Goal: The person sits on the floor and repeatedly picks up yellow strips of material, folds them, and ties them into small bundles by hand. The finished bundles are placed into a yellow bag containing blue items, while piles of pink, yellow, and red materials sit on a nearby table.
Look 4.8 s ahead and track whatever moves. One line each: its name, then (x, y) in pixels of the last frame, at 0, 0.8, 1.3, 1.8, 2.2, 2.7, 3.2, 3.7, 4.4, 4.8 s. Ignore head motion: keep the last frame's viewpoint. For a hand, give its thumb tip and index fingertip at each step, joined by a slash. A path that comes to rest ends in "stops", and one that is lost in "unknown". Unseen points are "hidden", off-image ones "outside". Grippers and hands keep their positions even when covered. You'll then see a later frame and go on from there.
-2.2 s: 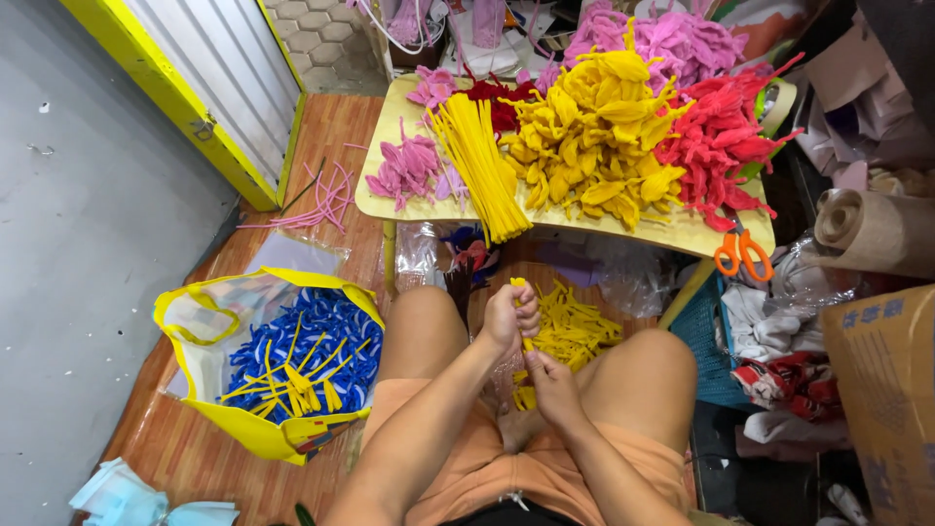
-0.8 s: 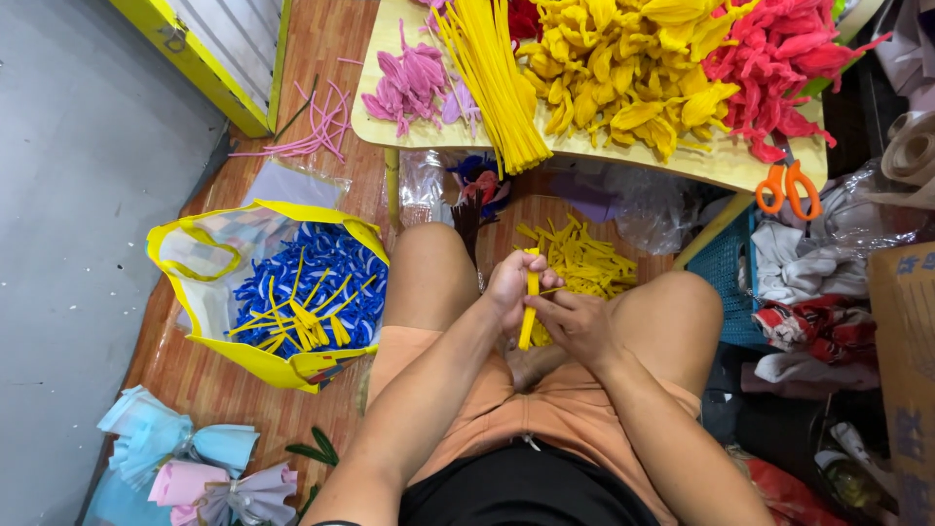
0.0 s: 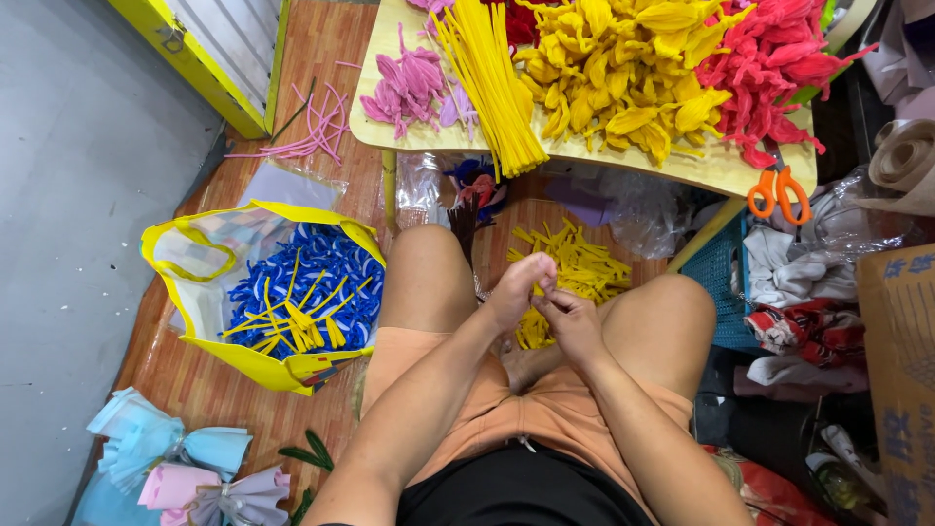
folded yellow pipe cleaner bundle: (538, 291) (531, 295) (530, 298) (531, 294) (548, 285) (529, 245) (524, 238) (513, 241) (520, 228) (585, 259)
single yellow pipe cleaner: hidden hidden hidden hidden hidden hidden hidden hidden (623, 218) (661, 272)
left hand: (547, 262)/(555, 277) (531, 244)/(538, 267) (533, 245)/(540, 270) (532, 244)/(539, 270) (543, 292)/(544, 291) (524, 253)/(522, 261) (514, 240)/(524, 251) (510, 244)/(519, 244) (516, 235)/(527, 237) (587, 256)/(603, 264)
right hand: (536, 297)/(534, 298) (527, 300)/(527, 295) (524, 303)/(523, 300) (526, 301)/(529, 298) (559, 291)/(559, 256) (487, 138)/(496, 134) (489, 116)/(496, 122) (490, 121)/(508, 126) (621, 217)/(616, 195) (658, 307)/(652, 292)

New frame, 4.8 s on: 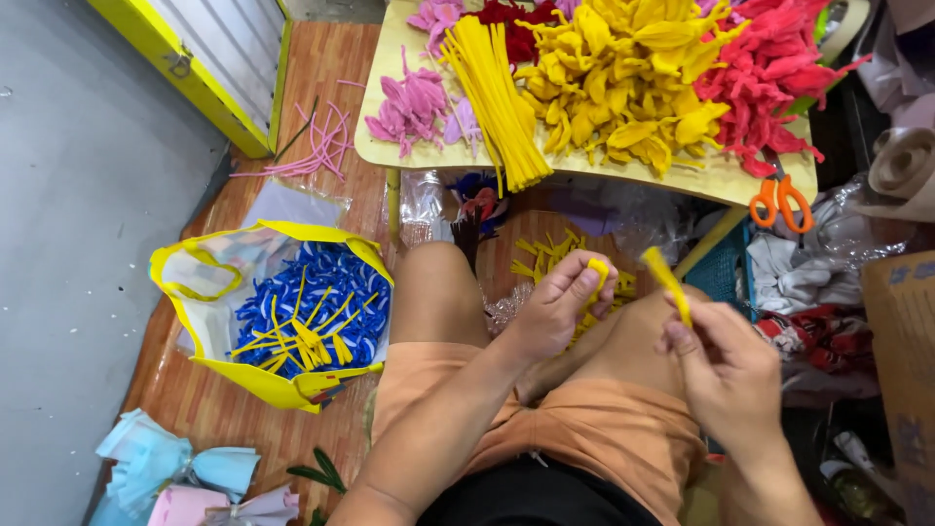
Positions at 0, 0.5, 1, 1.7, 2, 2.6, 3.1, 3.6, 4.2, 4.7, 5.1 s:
folded yellow pipe cleaner bundle: (596, 276) (608, 284) (625, 297) (629, 297) (629, 295) (631, 297) (637, 307) (640, 313) (648, 318) (601, 331) (545, 288)
single yellow pipe cleaner: (672, 288) (654, 312) (667, 324) (672, 326) (669, 329) (675, 326) (675, 331) (664, 331) (670, 332) (643, 310) (606, 292)
left hand: (598, 273)/(614, 281) (609, 287)/(625, 288) (627, 304)/(644, 292) (629, 307)/(648, 295) (634, 298)/(650, 281) (631, 299)/(648, 287) (641, 308)/(655, 292) (646, 315)/(658, 295) (656, 325)/(666, 296) (622, 308)/(635, 284) (555, 260)/(569, 260)
right hand: (671, 323)/(664, 308) (675, 331)/(675, 317) (659, 314)/(659, 315) (662, 312)/(664, 312) (651, 308)/(654, 308) (655, 301)/(656, 304) (659, 309)/(655, 311) (659, 313)/(652, 321) (667, 317)/(669, 304) (652, 323)/(667, 302) (669, 334)/(672, 323)

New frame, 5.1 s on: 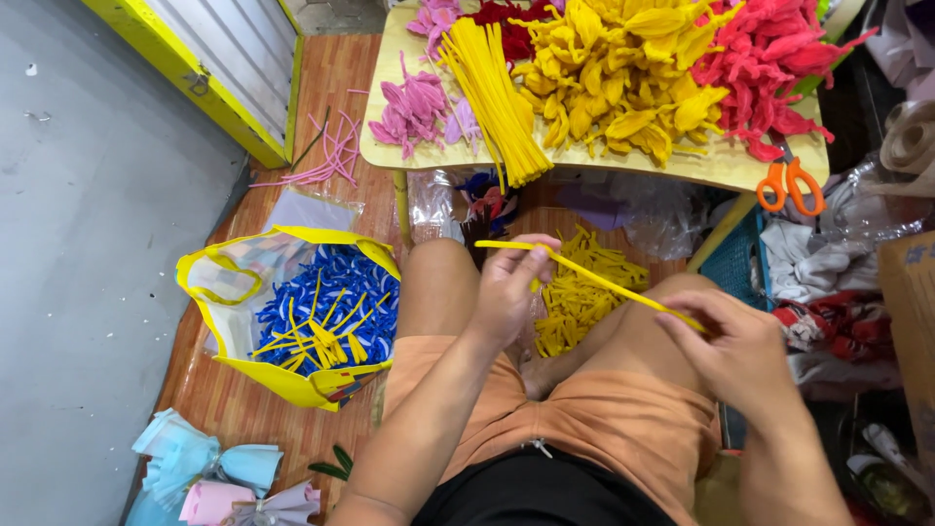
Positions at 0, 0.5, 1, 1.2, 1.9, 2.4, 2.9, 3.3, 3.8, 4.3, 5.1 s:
folded yellow pipe cleaner bundle: (536, 278) (544, 275) (569, 297) (574, 303) (581, 305) (597, 318) (592, 323) (562, 317) (573, 311) (601, 325) (664, 350)
single yellow pipe cleaner: (596, 279) (659, 304) (593, 299) (603, 298) (647, 265) (660, 286) (656, 290) (644, 283) (641, 298) (669, 309) (677, 354)
left hand: (544, 249)/(559, 249) (574, 268)/(579, 264) (597, 321)/(601, 315) (605, 319)/(613, 314) (615, 301)/(624, 298) (617, 317)/(612, 321) (605, 322)/(604, 337) (568, 318)/(556, 326) (569, 310)/(559, 308) (588, 334)/(580, 331) (661, 353)/(645, 355)
right hand: (660, 318)/(663, 308) (779, 264)/(766, 249) (569, 290)/(563, 277) (575, 283)/(568, 271) (703, 221)/(694, 216) (758, 219)/(747, 227) (742, 224)/(741, 225) (571, 310)/(571, 306) (588, 301)/(581, 337) (602, 324)/(593, 340) (719, 344)/(727, 323)

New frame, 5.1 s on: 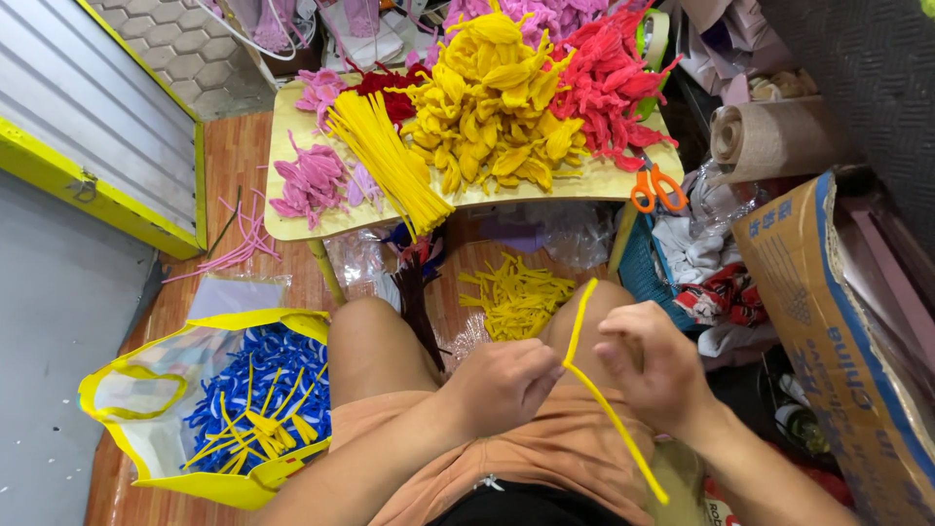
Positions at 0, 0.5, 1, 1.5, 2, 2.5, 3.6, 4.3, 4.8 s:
folded yellow pipe cleaner bundle: (560, 365) (580, 351) (580, 350) (578, 349) (556, 370) (461, 341) (257, 421) stops
single yellow pipe cleaner: (571, 367) (605, 308) (589, 352) (588, 337) (564, 369) (460, 285) (263, 376) stops
left hand: (560, 368)/(549, 374) (581, 343)/(561, 353) (577, 347)/(570, 351) (564, 351)/(558, 353) (549, 388)/(541, 407) (416, 357)/(425, 366) (293, 324)/(287, 313) (417, 255)/(419, 254) (420, 254)/(422, 254)
right hand: (604, 348)/(608, 328) (589, 342)/(588, 352) (609, 334)/(612, 324) (583, 352)/(585, 359) (557, 379)/(554, 381) (426, 351)/(435, 353) (405, 265)/(406, 255) (380, 207)/(381, 196) (386, 205)/(404, 187)

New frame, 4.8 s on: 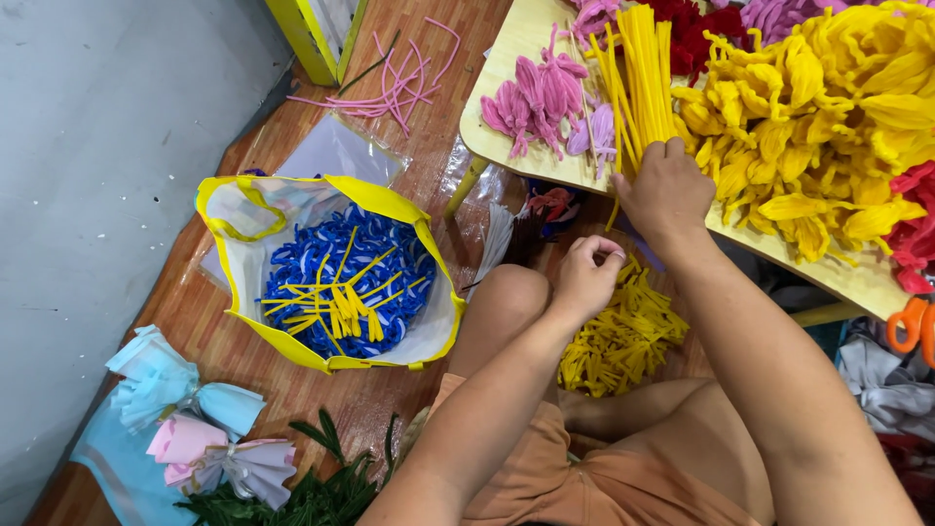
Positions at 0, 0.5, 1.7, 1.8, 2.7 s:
few long yellow pipe cleaners: hidden hidden (675, 129) (672, 138) (580, 220)
left hand: (622, 255)/(620, 254) (620, 257)/(619, 255) (617, 242)/(620, 241) (611, 232)/(620, 233) (585, 220)/(594, 220)
right hand: (614, 178)/(649, 169) (617, 166)/(645, 157) (674, 148)/(678, 155) (675, 166)/(679, 174) (650, 227)/(655, 238)

